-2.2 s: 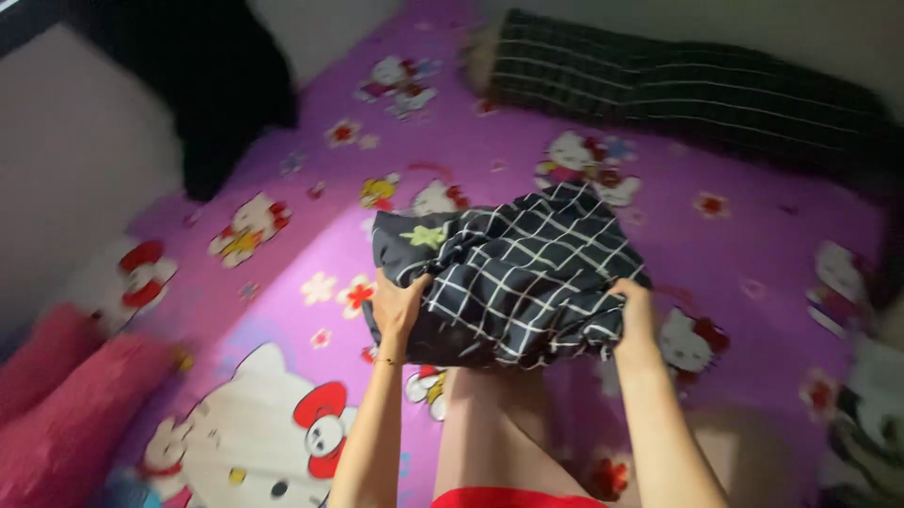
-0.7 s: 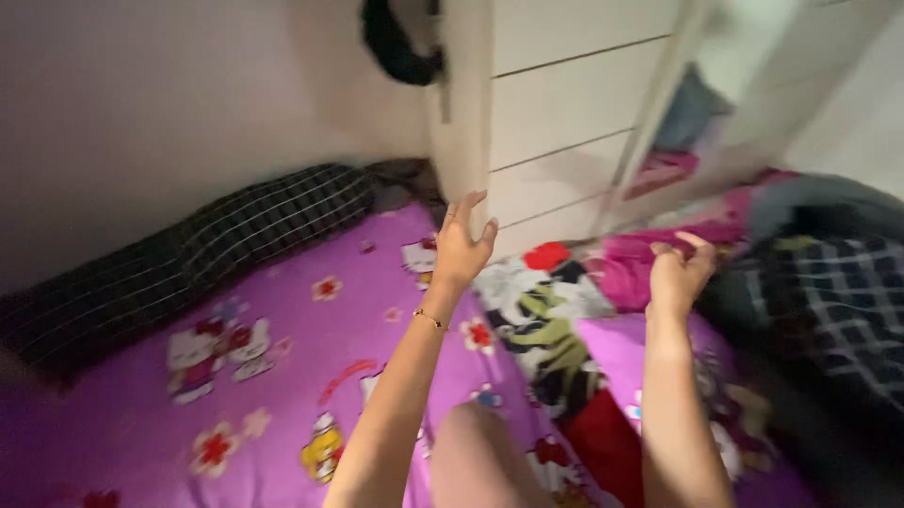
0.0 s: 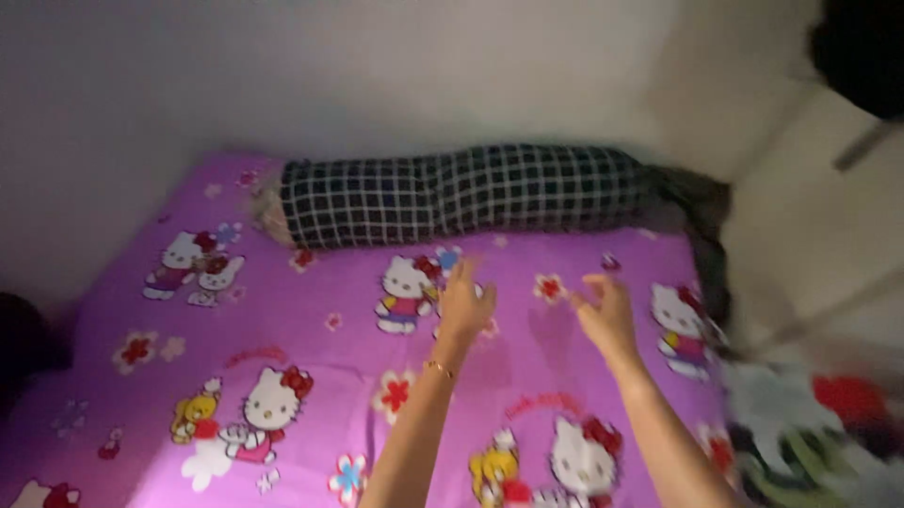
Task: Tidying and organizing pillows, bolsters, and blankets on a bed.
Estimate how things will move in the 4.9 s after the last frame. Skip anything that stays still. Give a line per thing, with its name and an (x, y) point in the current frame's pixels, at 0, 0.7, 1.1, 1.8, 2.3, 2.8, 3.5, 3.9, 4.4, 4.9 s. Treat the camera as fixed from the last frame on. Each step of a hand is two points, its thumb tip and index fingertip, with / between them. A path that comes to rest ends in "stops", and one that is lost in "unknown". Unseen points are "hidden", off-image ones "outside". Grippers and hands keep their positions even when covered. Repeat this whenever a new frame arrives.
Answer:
black checkered bolster: (455, 193) (455, 193) (462, 197) (459, 212) (432, 272) (443, 414) outside outside outside outside
left hand: (489, 282)/(477, 255) (466, 253)/(458, 222) (465, 260)/(463, 222) (476, 239)/(464, 219) (471, 395)/(468, 363) (458, 342)/(450, 318) (478, 461)/(469, 456) (488, 465)/(467, 440) (478, 485)/(482, 468) (466, 489)/(468, 487)
right hand: (573, 296)/(587, 280) (500, 225)/(512, 192) (507, 234)/(518, 226) (523, 365)/(522, 353) (487, 264)/(499, 246) (505, 427)/(521, 425) (524, 452)/(541, 429) (529, 507)/(545, 505) (532, 507)/(551, 502) (508, 454)/(523, 428)

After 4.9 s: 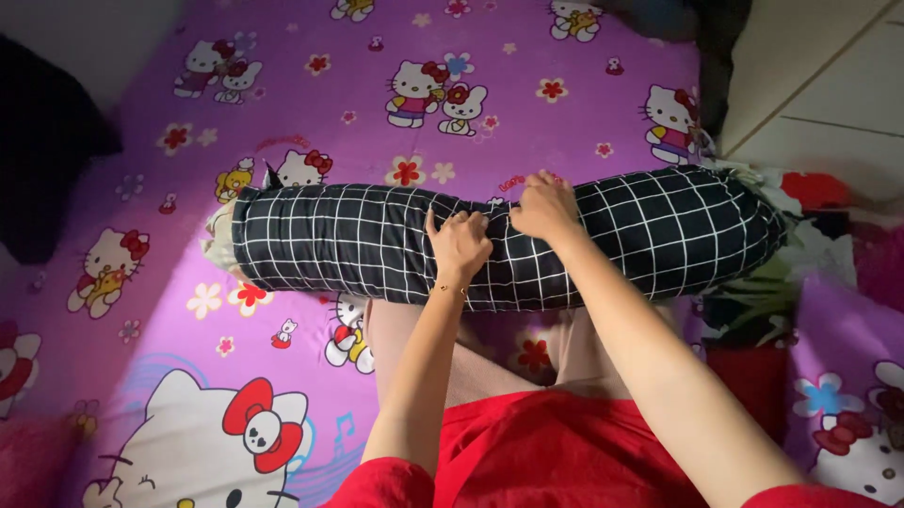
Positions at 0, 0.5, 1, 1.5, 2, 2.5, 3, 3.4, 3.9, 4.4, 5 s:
black checkered bolster: (494, 251) (492, 249) (491, 248) (492, 246) (494, 245) (489, 259) (725, 263) outside outside outside hidden
left hand: (478, 226)/(480, 227) (478, 219)/(479, 221) (485, 220)/(471, 209) (484, 220)/(469, 207) (489, 224)/(473, 214) (398, 239)/(339, 268) (536, 171)/(466, 201) outside outside outside (730, 66)/(708, 23)
right hand: (515, 208)/(529, 193) (517, 203)/(530, 201) (517, 204)/(533, 198) (517, 200)/(536, 195) (505, 206)/(530, 213) (506, 204)/(532, 230) (783, 160)/(793, 220) unknown

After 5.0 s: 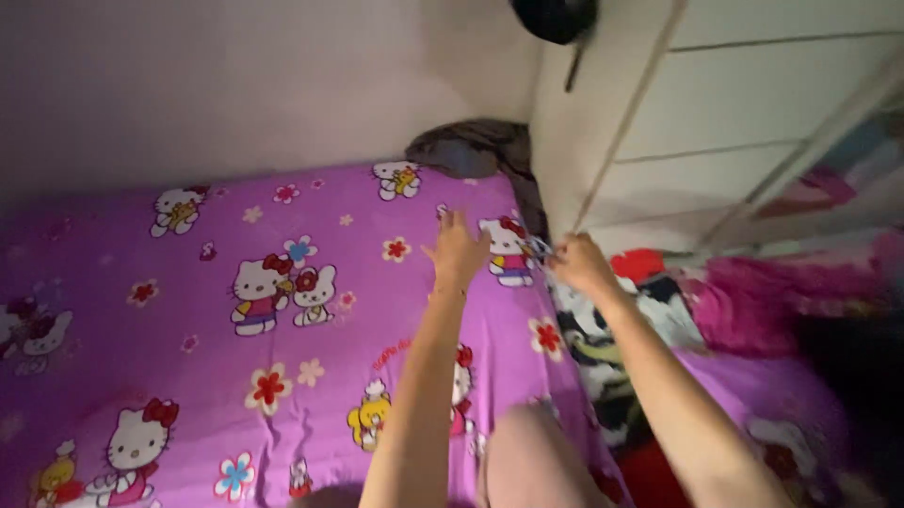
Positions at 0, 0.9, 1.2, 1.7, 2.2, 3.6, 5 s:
gray and orange cloth: (477, 151) (477, 151) (459, 137) (493, 191) (505, 234) outside outside
left hand: (486, 233)/(459, 206) (452, 272)/(436, 238) (450, 268)/(437, 237) (428, 265)/(429, 242) (494, 289)/(477, 279) (399, 412)/(430, 398) (433, 420)/(482, 407)
right hand: (547, 259)/(558, 252) (470, 219)/(483, 190) (463, 193)/(469, 158) (491, 283)/(500, 283) (485, 364)/(484, 357) (505, 462)/(503, 417) (549, 430)/(523, 403)

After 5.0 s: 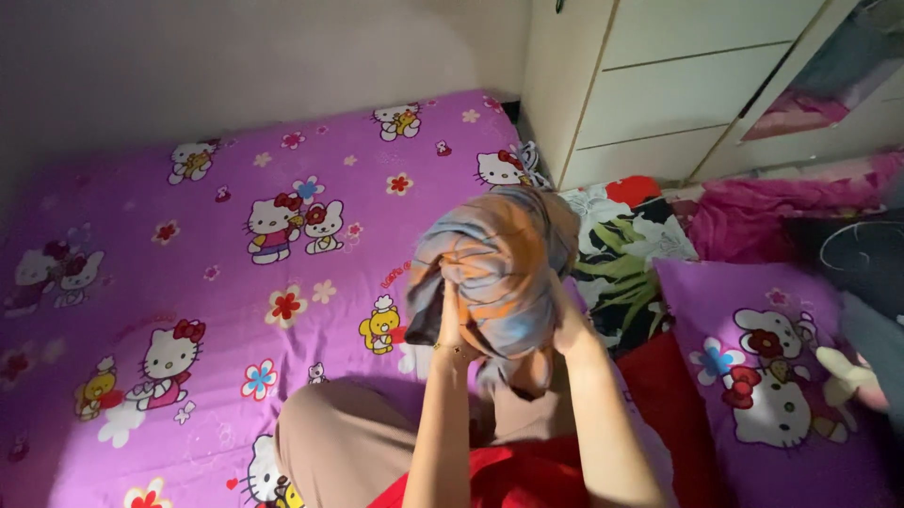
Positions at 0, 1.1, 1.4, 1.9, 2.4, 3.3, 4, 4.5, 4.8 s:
gray and orange cloth: (494, 275) (739, 216) stops
left hand: (449, 274)/(489, 268) (748, 149)/(732, 140) (638, 127)/(631, 130) (276, 241)/(281, 233) outside outside outside outside outside
right hand: (543, 267)/(522, 261) (876, 208)/outside (755, 161)/(772, 141) (385, 187)/(374, 160) outside outside outside outside outside

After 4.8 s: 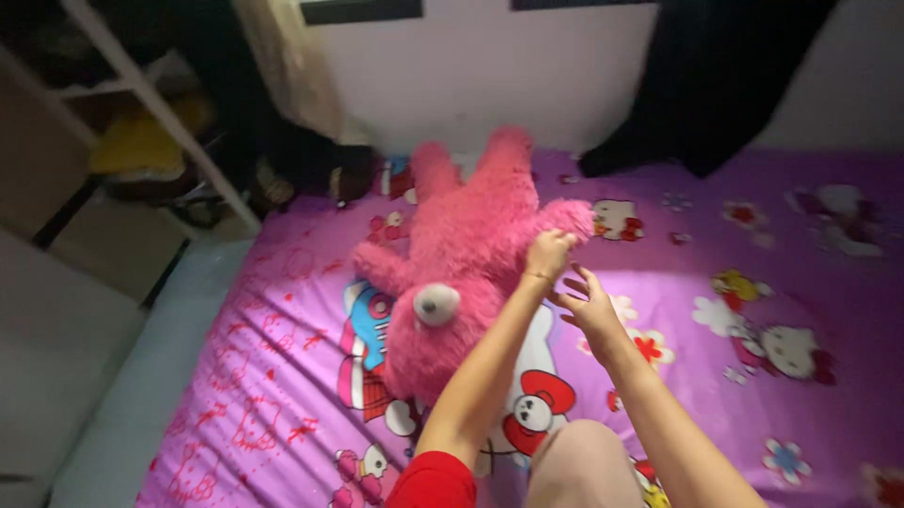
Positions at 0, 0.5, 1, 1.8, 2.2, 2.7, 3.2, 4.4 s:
pink teddy bear: (466, 254) (703, 400) outside outside outside hidden hidden hidden
left hand: (573, 238)/(573, 242) outside outside outside outside unknown
right hand: (556, 294)/(575, 266) (754, 415)/(735, 387) outside outside outside unknown

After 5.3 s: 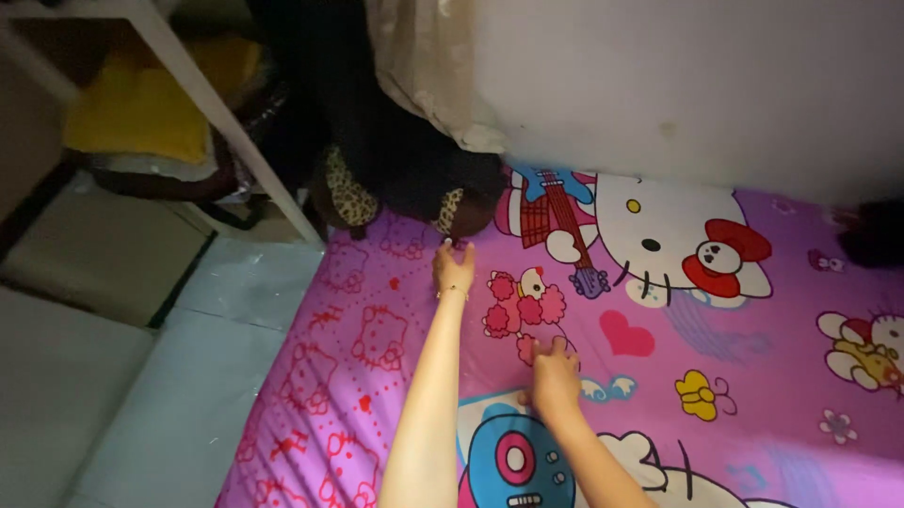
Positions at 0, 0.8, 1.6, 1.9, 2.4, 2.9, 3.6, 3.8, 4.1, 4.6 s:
brown leopard-print neck pillow: (403, 198) (415, 222) (638, 383) outside hidden hidden hidden hidden hidden hidden
left hand: (473, 243)/(446, 236) (487, 269)/(482, 270) (712, 274)/(707, 285) outside outside unknown
right hand: (529, 404)/(535, 339) (529, 410)/(529, 345) (786, 366)/(695, 345) outside/(770, 392) unknown

